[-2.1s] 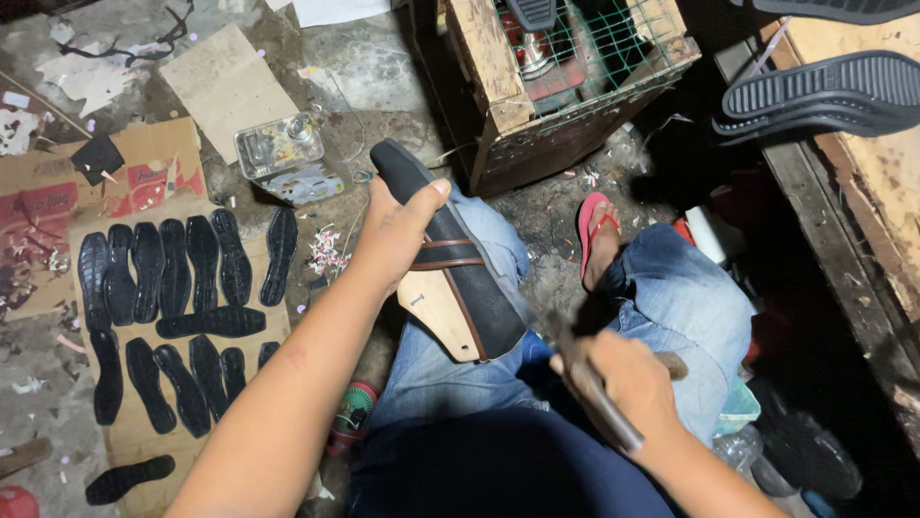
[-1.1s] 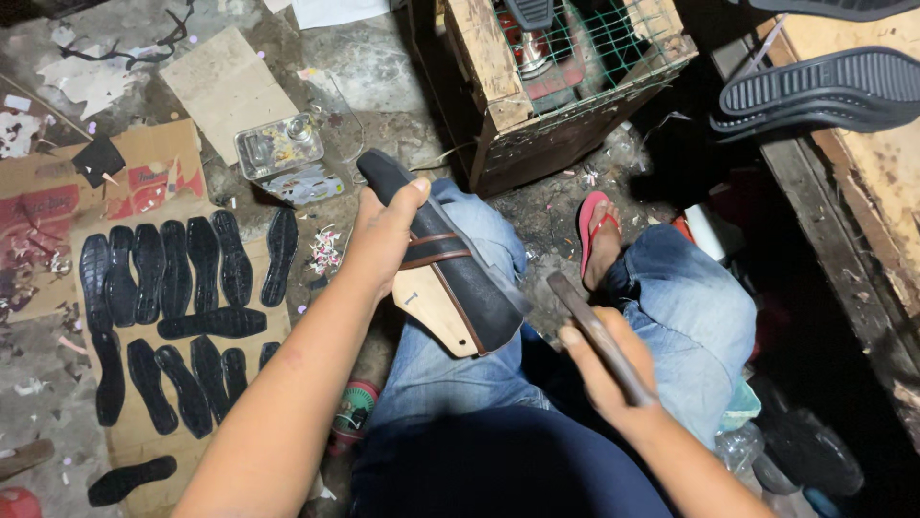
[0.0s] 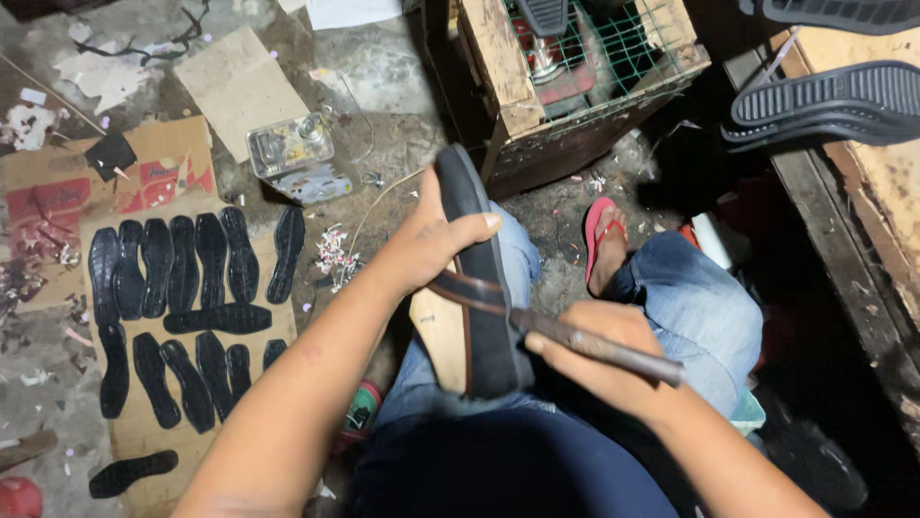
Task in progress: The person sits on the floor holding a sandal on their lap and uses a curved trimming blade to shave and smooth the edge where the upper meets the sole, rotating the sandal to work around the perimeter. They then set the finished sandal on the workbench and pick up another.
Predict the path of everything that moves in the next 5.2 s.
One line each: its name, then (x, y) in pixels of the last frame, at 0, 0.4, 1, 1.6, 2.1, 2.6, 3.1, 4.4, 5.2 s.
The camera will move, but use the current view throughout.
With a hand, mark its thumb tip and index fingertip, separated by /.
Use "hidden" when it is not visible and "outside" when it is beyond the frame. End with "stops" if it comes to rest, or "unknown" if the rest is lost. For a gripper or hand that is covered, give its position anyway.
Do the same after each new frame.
black sandal with brown straps on a wooden last: (473, 281) (480, 306) (483, 307) (488, 304) (475, 305) (479, 302) stops
cobbler's hammer with curved metal head and wooden handle: (598, 350) (591, 390) (593, 379) (603, 331) (585, 340) (600, 369) (582, 296) (565, 364) (559, 337)
left hand: (490, 222)/(456, 166) (509, 218)/(473, 185) (516, 223)/(486, 186) (521, 227)/(480, 193) (482, 215)/(478, 192) (488, 204)/(477, 184) (491, 202)/(478, 186) (496, 198)/(479, 193) (502, 201)/(487, 196)
right hand: (533, 348)/(561, 353) (529, 377)/(559, 378) (528, 366)/(561, 370) (539, 341)/(565, 355) (526, 346)/(551, 359) (543, 358)/(572, 372) (529, 280)/(547, 297) (517, 335)/(546, 344) (515, 320)/(544, 330)

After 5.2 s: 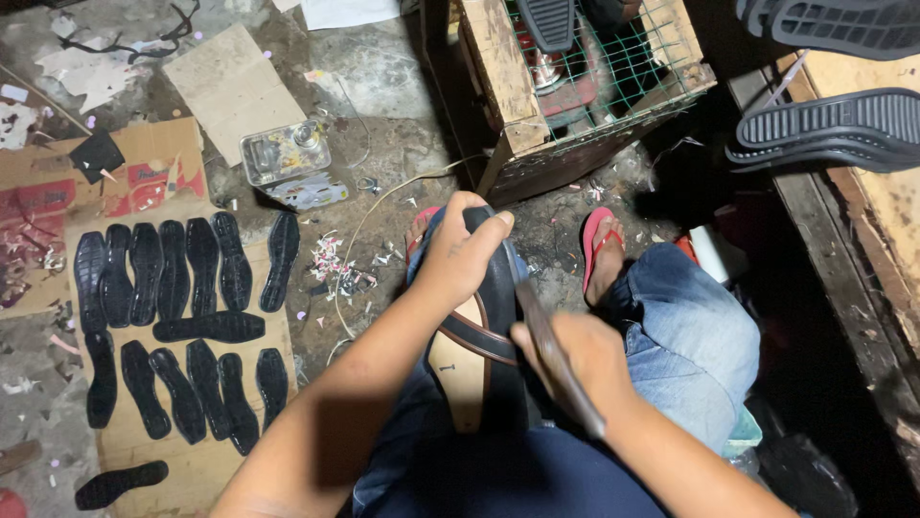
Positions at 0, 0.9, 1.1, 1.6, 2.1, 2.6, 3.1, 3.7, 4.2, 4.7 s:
black sandal with brown straps on a wooden last: (486, 324) (584, 435) (599, 441) (590, 425) (602, 438) (613, 425) (585, 413) (589, 370) (515, 364) (523, 389)
cobbler's hammer with curved metal head and wooden handle: (561, 360) (727, 335) (827, 315) (734, 459) (762, 460) (761, 444) (734, 440) (807, 401) (619, 418) (634, 392)
left hand: (505, 220)/(488, 213) (625, 257)/(594, 233) (638, 245)/(629, 235) (625, 223)/(619, 243) (669, 256)/(642, 268) (675, 256)/(658, 278) (594, 204)/(605, 254) (615, 179)/(621, 241) (553, 236)/(556, 281) (574, 264)/(576, 300)
right hand: (517, 341)/(546, 351) (640, 315)/(656, 275) (747, 269)/(727, 248) (663, 421)/(686, 421) (686, 422)/(719, 428) (692, 407)/(727, 416) (660, 425)/(674, 384) (740, 352)/(728, 333) (562, 385)/(587, 386) (580, 367)/(596, 360)

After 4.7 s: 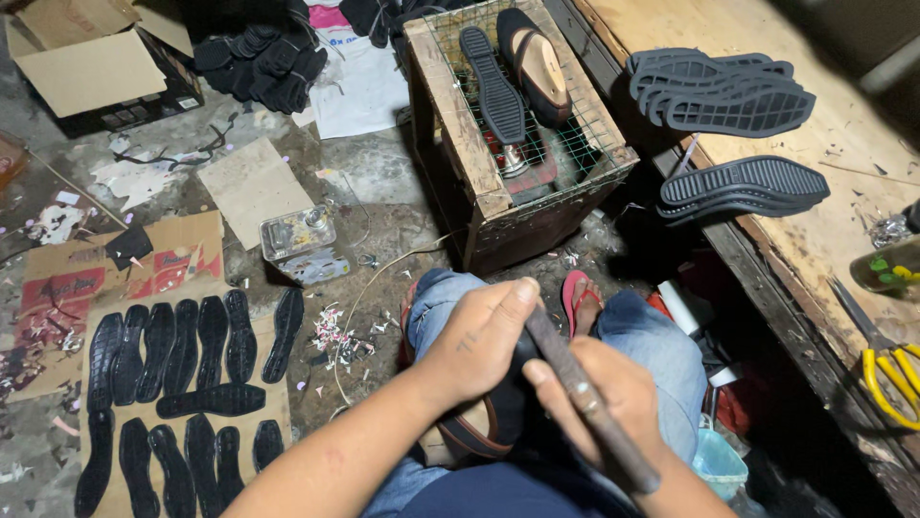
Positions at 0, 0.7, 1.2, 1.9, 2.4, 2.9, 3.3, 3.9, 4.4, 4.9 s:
black sandal with brown straps on a wooden last: (494, 397) (504, 387) (518, 374) (517, 363) (520, 367) (494, 338) (459, 374) (478, 378) (508, 376) (527, 352)
cobbler's hammer with curved metal head and wooden handle: (586, 396) (610, 335) (589, 333) (607, 441) (632, 376) (632, 373) (575, 386) (580, 378) (676, 389) (676, 357)
left hand: (523, 288)/(534, 323) (507, 294)/(520, 323) (571, 404)/(527, 310) (549, 388)/(544, 330) (545, 408)/(533, 270) (523, 373)/(488, 263) (459, 269)/(480, 295) (520, 369)/(508, 318) (535, 412)/(530, 345) (558, 386)/(538, 318)
right hand: (541, 379)/(553, 372) (566, 311)/(557, 310) (537, 326)/(549, 333) (562, 431)/(578, 416) (581, 358)/(577, 337) (571, 371)/(570, 332) (531, 386)/(518, 351) (553, 377)/(564, 337) (630, 401)/(635, 374) (615, 360)/(622, 331)

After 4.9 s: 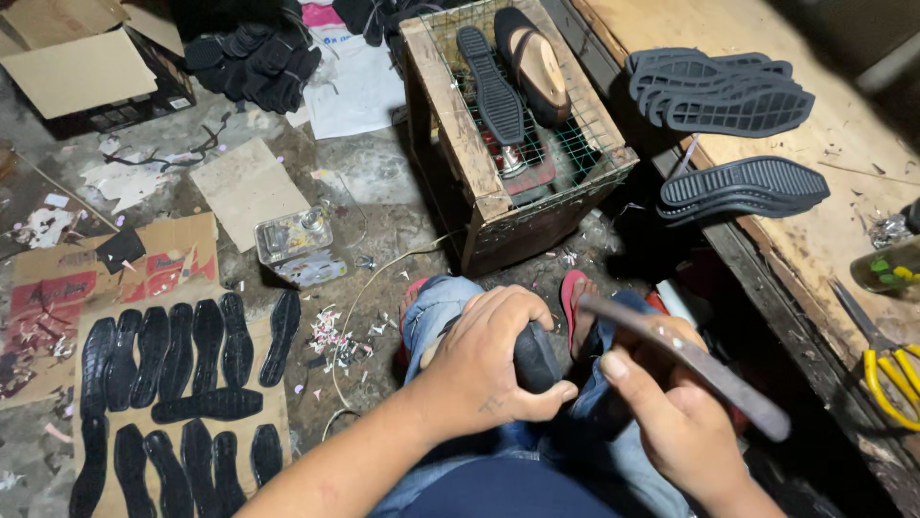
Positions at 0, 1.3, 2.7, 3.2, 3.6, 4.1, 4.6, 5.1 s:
black sandal with brown straps on a wooden last: (532, 360) (505, 391) (542, 368) (513, 375) (507, 385) (510, 388) (510, 373) (521, 359)
cobbler's hammer with curved metal head and wooden handle: (681, 363) (672, 414) (702, 432) (764, 419) (712, 456) (703, 464) (686, 460) (696, 435)
left hand: (564, 394)/(542, 325) (564, 468)/(557, 395) (597, 421)/(593, 338) (560, 422)/(566, 362) (566, 453)/(568, 391) (559, 445)/(573, 394) (561, 436)/(574, 380) (557, 406)/(574, 357)
right hand: (620, 365)/(626, 336) (596, 442)/(627, 434) (630, 431)/(634, 421) (726, 427)/(732, 365) (650, 466)/(654, 395) (636, 475)/(627, 421) (601, 445)/(598, 402) (617, 430)/(615, 380)

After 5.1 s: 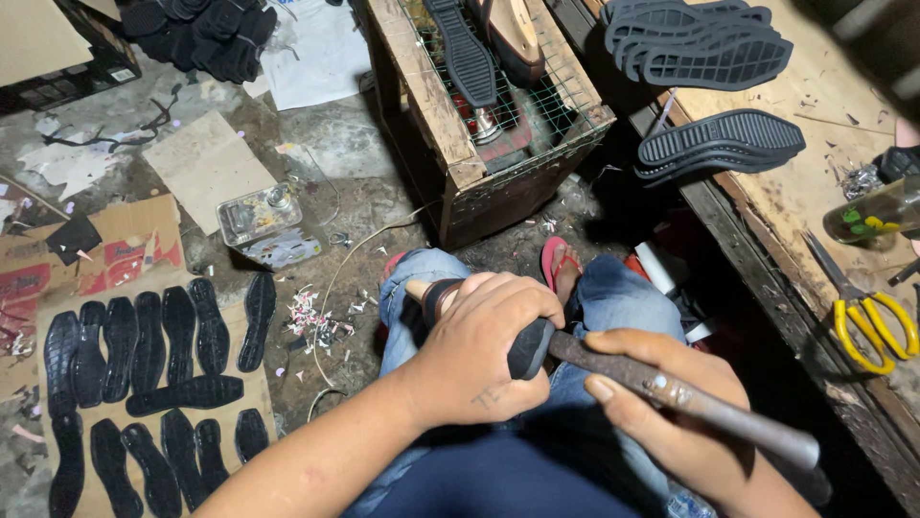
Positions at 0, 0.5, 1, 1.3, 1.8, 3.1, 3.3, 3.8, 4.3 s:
black sandal with brown straps on a wooden last: (496, 328) (486, 319) (490, 313) (488, 316) (491, 305) (530, 337) (543, 341) (547, 360) (548, 359)
cobbler's hammer with curved metal head and wooden handle: (673, 393) (665, 400) (669, 370) (669, 396) (636, 408) (680, 383) (696, 382) (675, 447) (689, 434)
left hand: (534, 374)/(549, 322) (541, 375)/(563, 325) (552, 362)/(570, 317) (552, 366)/(571, 318) (561, 350)/(573, 304) (501, 380)/(481, 297) (507, 381)/(493, 301) (507, 327)/(478, 290) (511, 312)/(477, 297)
right hand: (596, 393)/(593, 343) (599, 400)/(601, 346) (593, 376)/(592, 327) (596, 396)/(596, 342) (572, 382)/(581, 336) (623, 387)/(647, 324) (642, 384)/(664, 327) (629, 436)/(649, 397) (645, 416)/(660, 382)

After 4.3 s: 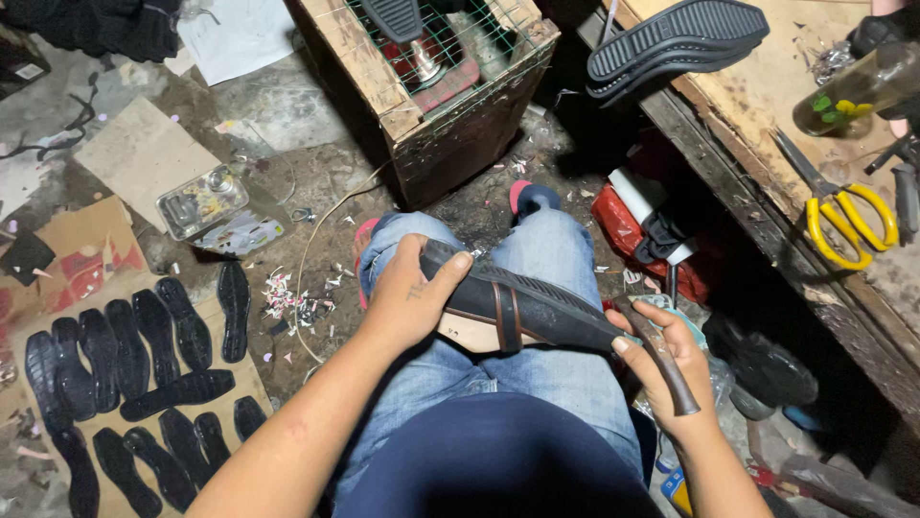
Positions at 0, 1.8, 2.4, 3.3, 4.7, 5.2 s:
black sandal with brown straps on a wooden last: (515, 305) (493, 247) (491, 288) (499, 238) outside outside
cobbler's hammer with curved metal head and wooden handle: (660, 360) (520, 292) (737, 163) (758, 141) stops
left hand: (466, 263)/(433, 253) (434, 236)/(425, 221) (486, 326)/(490, 250) (527, 300)/(516, 198) unknown
right hand: (621, 346)/(634, 310) (516, 322)/(537, 301) (719, 208)/(766, 168) (551, 318)/(534, 290) outside outside

